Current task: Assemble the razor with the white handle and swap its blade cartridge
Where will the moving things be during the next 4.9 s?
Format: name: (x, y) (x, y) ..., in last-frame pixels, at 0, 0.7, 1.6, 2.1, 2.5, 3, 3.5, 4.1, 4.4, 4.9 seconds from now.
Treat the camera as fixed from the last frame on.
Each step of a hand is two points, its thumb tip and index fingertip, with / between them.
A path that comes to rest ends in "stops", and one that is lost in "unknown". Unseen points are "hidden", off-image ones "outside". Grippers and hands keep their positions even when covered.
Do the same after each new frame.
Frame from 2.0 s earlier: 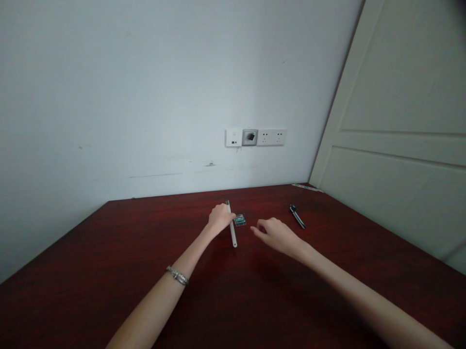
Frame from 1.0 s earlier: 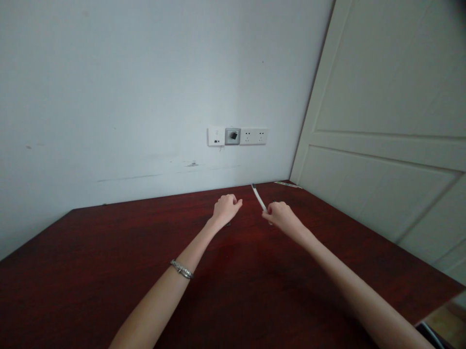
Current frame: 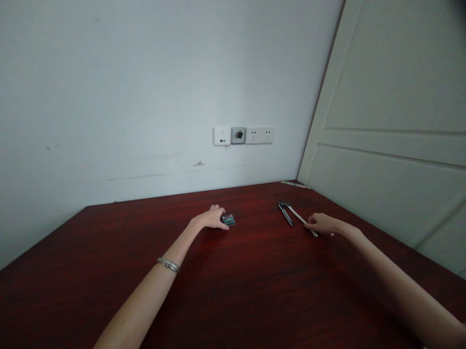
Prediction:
clear case of teal blade cartridges: (229, 220) (230, 218) (255, 215) (276, 204) (302, 208) (302, 210) (302, 215) stops
left hand: (229, 230)/(226, 215) (229, 226)/(226, 219) (256, 227)/(250, 215) (256, 220)/(247, 205) (236, 212)/(231, 206) (231, 209)/(227, 207) (207, 211)/(209, 209) (197, 220)/(195, 213) stops
right hand: (302, 227)/(313, 232) (291, 212)/(298, 220) (253, 220)/(262, 218) (273, 208)/(281, 209) (298, 210)/(308, 211) (297, 212)/(307, 212) (266, 197)/(277, 202) (224, 216)/(227, 212) (227, 219)/(228, 213) (230, 219)/(229, 214)

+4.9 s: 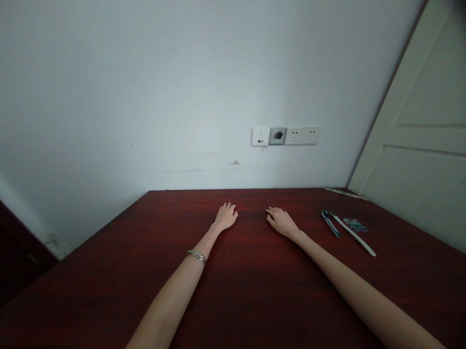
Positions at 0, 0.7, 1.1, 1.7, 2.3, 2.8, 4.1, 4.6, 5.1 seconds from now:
white toothbrush with dark bristles: (353, 234) (353, 234) (353, 234) (353, 234) (353, 234) (353, 234) (348, 229) (349, 228) (326, 225)
white and black razor handle: (331, 225) (331, 225) (331, 225) (335, 221) (293, 206) (270, 208) (226, 222) stops
dark teal razor blade cartridge: (325, 212) (325, 212) (325, 212) (327, 211) (280, 187) (261, 191) (227, 208) stops
left hand: (236, 212)/(235, 206) (238, 212)/(237, 207) (238, 212)/(237, 206) (238, 212)/(237, 207) (255, 201)/(256, 204) (268, 200)/(267, 210) (227, 221)/(225, 223) stops
right hand: (268, 215)/(266, 211) (318, 208)/(323, 211) (334, 225)/(342, 231) (332, 224)/(339, 230) (292, 211)/(297, 214) (271, 213)/(273, 213) (342, 229)/(352, 228) (347, 232)/(355, 232) (324, 226)/(329, 233)

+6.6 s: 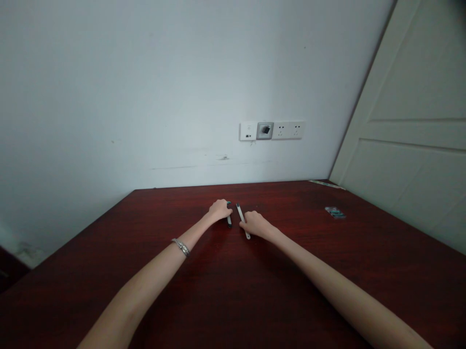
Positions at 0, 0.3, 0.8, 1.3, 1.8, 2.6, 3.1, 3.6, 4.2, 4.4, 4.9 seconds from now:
clear case of teal blade cartridges: (335, 212) (335, 212) (335, 212) (334, 211) (334, 210) (332, 208) (307, 200) (254, 206) stops
left hand: (231, 211)/(226, 210) (230, 212)/(226, 211) (232, 214)/(228, 213) (221, 196)/(218, 205) (210, 195)/(213, 199) (209, 196)/(213, 200) (210, 196)/(213, 201) stops
right hand: (242, 224)/(245, 224) (241, 223)/(246, 225) (242, 222)/(249, 224) (307, 199)/(306, 195) (329, 210)/(338, 201) (328, 208)/(338, 203) (304, 201)/(312, 195) (253, 209)/(257, 200) (249, 207)/(256, 200) (259, 203)/(259, 200) (263, 204)/(259, 203)

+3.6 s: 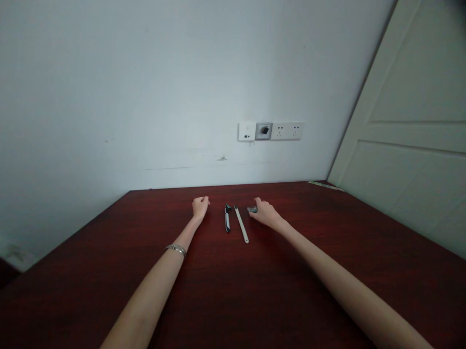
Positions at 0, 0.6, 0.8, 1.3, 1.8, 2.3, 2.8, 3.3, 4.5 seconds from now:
white and black razor handle: (227, 219) (227, 219) (227, 219) (227, 219) (227, 219) (227, 219) (228, 219) (225, 207) (244, 197)
dark teal razor blade cartridge: (228, 207) (228, 207) (228, 207) (228, 207) (228, 207) (228, 207) (229, 207) (225, 193) (240, 181)
left hand: (207, 198)/(209, 205) (207, 199)/(209, 205) (207, 198)/(210, 204) (210, 198)/(212, 205) (216, 201)/(215, 208) (228, 210)/(222, 215) (230, 213)/(224, 214) (229, 199)/(222, 205) (245, 187)/(244, 194)
right hand: (252, 212)/(256, 203) (247, 210)/(254, 203) (257, 206)/(258, 202) (262, 207)/(257, 205) (261, 206)/(258, 205) (261, 206)/(258, 205) (261, 206)/(258, 205) (263, 200)/(259, 192) (249, 184)/(241, 192)

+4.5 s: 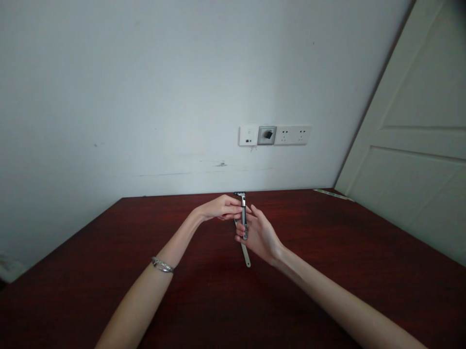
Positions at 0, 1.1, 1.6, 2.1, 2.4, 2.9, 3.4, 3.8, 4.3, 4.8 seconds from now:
white and black razor handle: (244, 215) (247, 227) (246, 229) (247, 229) (247, 229) (248, 226) (253, 218) stops
dark teal razor blade cartridge: (240, 194) (240, 209) (240, 213) (240, 213) (235, 213) (233, 213) hidden hidden hidden (226, 216)
left hand: (245, 211)/(244, 217) (235, 198)/(248, 202) (240, 200)/(255, 204) (240, 201)/(254, 204) (240, 201)/(254, 204) (238, 201)/(250, 203) (223, 207)/(226, 213) (233, 210)/(231, 219) (230, 209)/(230, 216) (225, 207)/(228, 214)
right hand: (251, 206)/(240, 216) (244, 212)/(244, 230) (243, 215)/(245, 232) (243, 214)/(246, 233) (243, 214)/(246, 233) (247, 210)/(245, 227) (251, 206)/(249, 215) (250, 208)/(247, 217) stops

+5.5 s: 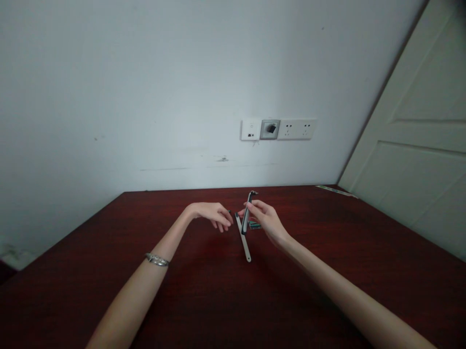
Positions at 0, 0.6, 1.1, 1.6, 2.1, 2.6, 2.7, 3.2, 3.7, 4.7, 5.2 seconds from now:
white toothbrush with dark bristles: (243, 238) (243, 238) (242, 238) (244, 239) (266, 187) (274, 175) (275, 177) (272, 181) (273, 183) (266, 185) (261, 186)
white and black razor handle: (247, 213) (247, 213) (234, 197) (234, 197) (227, 185) (235, 189) (238, 190) (237, 191) (235, 193) (234, 194) hidden
left hand: (231, 225)/(234, 226) (252, 225)/(252, 227) (243, 207)/(242, 209) (242, 207)/(244, 204) (234, 191)/(236, 189) (240, 194)/(242, 194) (242, 194)/(244, 195) (240, 192)/(239, 199) stops
right hand: (247, 203)/(245, 208) (247, 204)/(247, 208) (238, 234)/(249, 238) (242, 236)/(247, 242) (266, 193)/(269, 199) (282, 185)/(271, 174) (284, 185)/(272, 174) (283, 189)/(266, 181) (286, 190)/(267, 182) (277, 191)/(263, 184) (274, 192)/(260, 185)

